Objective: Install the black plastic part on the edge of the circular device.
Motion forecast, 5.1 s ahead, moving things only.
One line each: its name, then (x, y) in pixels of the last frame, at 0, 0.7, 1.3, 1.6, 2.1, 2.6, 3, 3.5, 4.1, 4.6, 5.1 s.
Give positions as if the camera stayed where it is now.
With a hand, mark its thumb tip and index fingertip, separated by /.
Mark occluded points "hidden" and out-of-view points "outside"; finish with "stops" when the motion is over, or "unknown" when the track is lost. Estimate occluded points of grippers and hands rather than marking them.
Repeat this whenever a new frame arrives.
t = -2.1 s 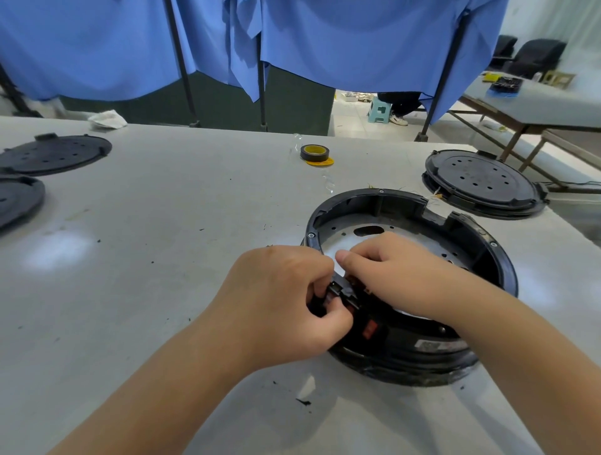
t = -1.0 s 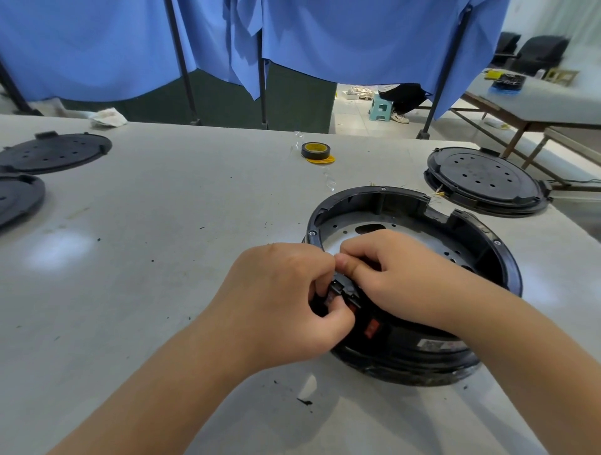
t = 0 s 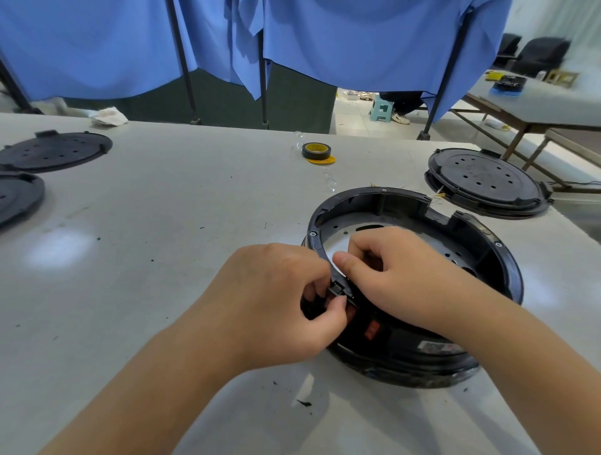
small black and red rocker switch: (335, 294) (336, 293) (336, 292) (335, 296) (335, 295) (334, 295) (332, 297) (333, 296) (321, 294) (274, 253) (275, 244)
left hand: (341, 302)/(314, 306) (336, 302)/(310, 306) (340, 302)/(313, 309) (339, 311)/(317, 310) (340, 307)/(318, 306) (341, 306)/(318, 307) (339, 304)/(315, 305) (333, 308)/(310, 308) (319, 303)/(296, 302) (273, 248)/(258, 261) (267, 238)/(256, 254)
right hand: (332, 252)/(364, 278) (329, 257)/(358, 280) (327, 246)/(356, 300) (320, 248)/(333, 308) (320, 247)/(329, 307) (318, 245)/(323, 302) (315, 247)/(335, 310) (319, 244)/(334, 308) (320, 243)/(347, 301) (319, 248)/(363, 284) (320, 247)/(363, 283)

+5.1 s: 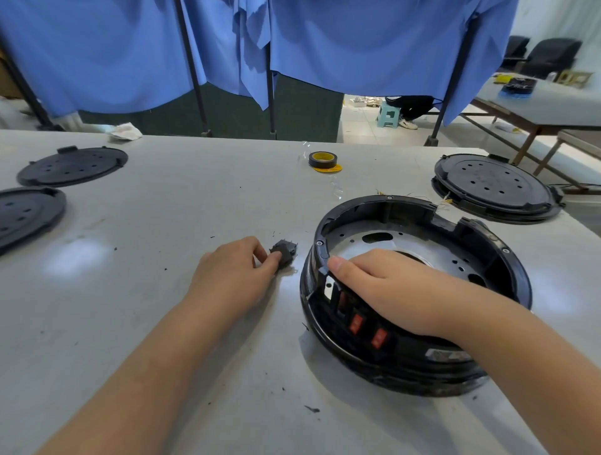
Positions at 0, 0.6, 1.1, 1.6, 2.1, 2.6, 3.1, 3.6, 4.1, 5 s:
small black and red rocker switch: (356, 323) (356, 323) (356, 323) (351, 303) (348, 301) (348, 301) (348, 300) (347, 306) (345, 301) (343, 301)
left hand: (275, 247)/(264, 262) (316, 260)/(308, 267) (374, 334)/(330, 320) (355, 311)/(334, 309) (356, 314)/(329, 310) (356, 307)/(328, 315) (353, 305)/(325, 307) (350, 305)/(326, 307) (351, 307)/(327, 306) (355, 309)/(326, 308)
right hand: (326, 255)/(369, 290) (353, 245)/(381, 277) (380, 267)/(407, 300) (365, 322)/(356, 285) (363, 318)/(354, 285) (363, 322)/(350, 284) (370, 323)/(346, 289) (329, 243)/(339, 291) (327, 238)/(340, 286) (326, 242)/(344, 280)

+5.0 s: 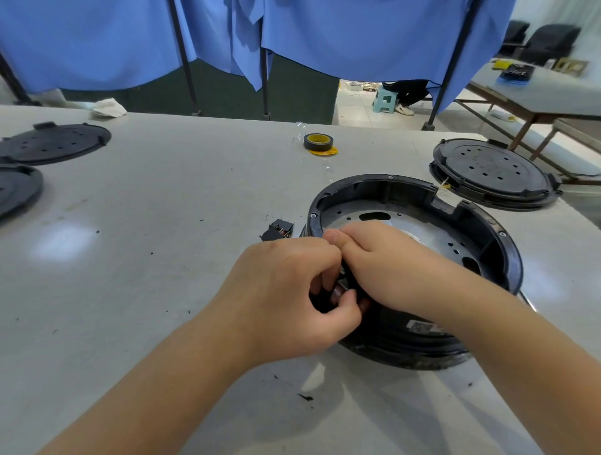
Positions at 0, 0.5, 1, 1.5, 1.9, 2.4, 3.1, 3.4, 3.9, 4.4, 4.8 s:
small black and red rocker switch: (341, 288) (335, 289) (290, 262) (274, 243) (267, 237) stops
left hand: (352, 296)/(322, 295) (343, 301)/(310, 299) (293, 260)/(278, 266) (269, 230)/(259, 245) (274, 215)/(266, 226) (382, 304)/(347, 298) (379, 312)/(345, 315) (383, 312)/(346, 317) (385, 308)/(361, 310) (381, 309)/(357, 308) (379, 310)/(355, 307)
right hand: (322, 226)/(340, 265) (328, 227)/(349, 263) (334, 229)/(361, 269) (335, 230)/(364, 266) (331, 231)/(362, 267) (373, 263)/(383, 281) (381, 285)/(385, 277) (384, 292)/(393, 276) (388, 291)/(395, 275) (368, 243)/(367, 279) (349, 248)/(374, 280)

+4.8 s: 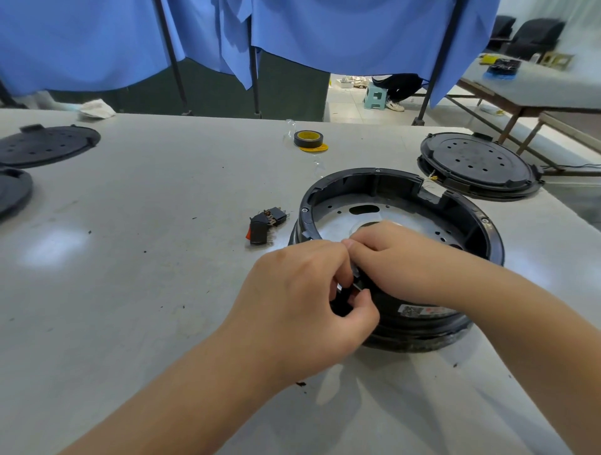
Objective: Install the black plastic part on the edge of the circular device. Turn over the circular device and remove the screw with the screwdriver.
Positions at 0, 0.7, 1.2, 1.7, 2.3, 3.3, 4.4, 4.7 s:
round black and metal device housing: (398, 259) (399, 259) (398, 259) (398, 259) (397, 259) (401, 260) (380, 159) (352, 139)
small black and red rocker switch: (356, 288) (355, 290) (351, 291) (318, 238) (242, 224) (233, 236) stops
left hand: (365, 296)/(343, 294) (365, 297)/(343, 294) (357, 298)/(333, 296) (318, 233)/(301, 242) (231, 214)/(235, 230) (360, 256)/(358, 223) (345, 109)/(326, 151) (216, 46)/(286, 105)
right hand: (338, 239)/(362, 270) (333, 239)/(358, 269) (339, 237)/(357, 270) (339, 233)/(359, 268) (342, 233)/(359, 268) (419, 285)/(436, 301) (528, 72)/(491, 42) (452, 144)/(513, 78)

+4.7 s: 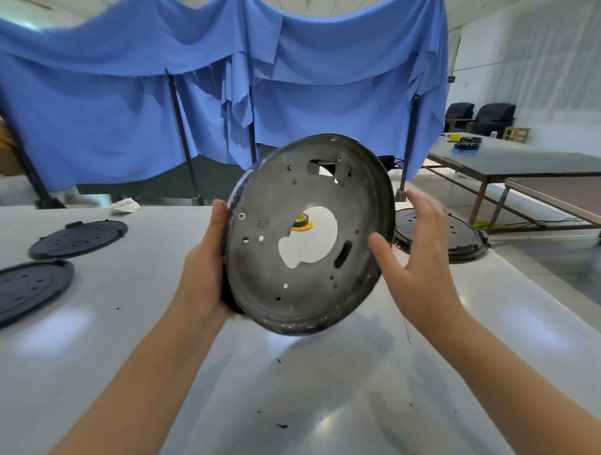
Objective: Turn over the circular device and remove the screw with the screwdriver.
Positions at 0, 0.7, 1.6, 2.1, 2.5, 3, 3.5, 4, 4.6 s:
round black and metal device housing: (309, 234) (325, 275) (349, 309) (341, 306) (337, 306) stops
green and yellow screwdriver: (454, 335) (454, 335) (454, 335) (454, 335) (432, 301) (435, 267) (353, 259) (344, 270) (337, 273)
left hand: (222, 197)/(265, 217) (246, 243)/(283, 263) (273, 302)/(271, 304) (283, 285)/(288, 263) (302, 297)/(298, 316) (299, 298)/(288, 325) (299, 299)/(289, 325) (304, 317)/(321, 326) (307, 316)/(322, 327)
right hand: (374, 233)/(404, 192) (408, 280)/(406, 238) (424, 303)/(419, 257) (425, 270)/(418, 253) (426, 292)/(434, 277) (425, 241)/(439, 235) (358, 228)/(377, 219) (361, 245)/(361, 230) (357, 245)/(351, 227)

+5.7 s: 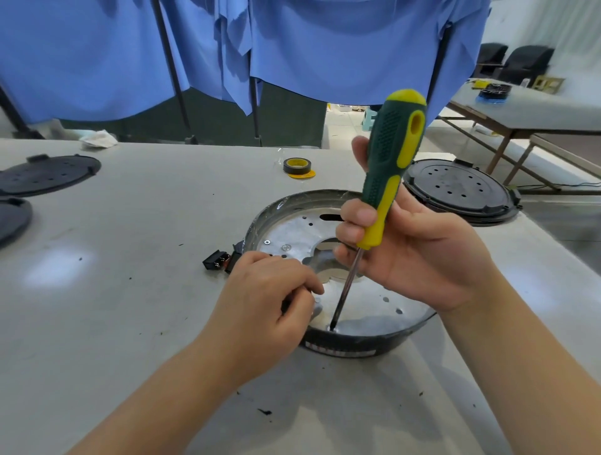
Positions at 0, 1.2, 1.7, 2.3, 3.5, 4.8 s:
green and yellow screwdriver: (373, 227) (353, 220) (352, 224) (350, 222) (355, 223) (349, 219)
left hand: (300, 283)/(318, 298) (299, 291)/(323, 307) (349, 299)/(358, 293) (351, 220)/(371, 211) (355, 234)/(377, 221) (384, 236)/(363, 210)
right hand: (361, 204)/(331, 154) (301, 205)/(347, 219) (300, 228)/(313, 231) (323, 136)/(345, 173) (390, 132)/(345, 99) (330, 165)/(326, 133)

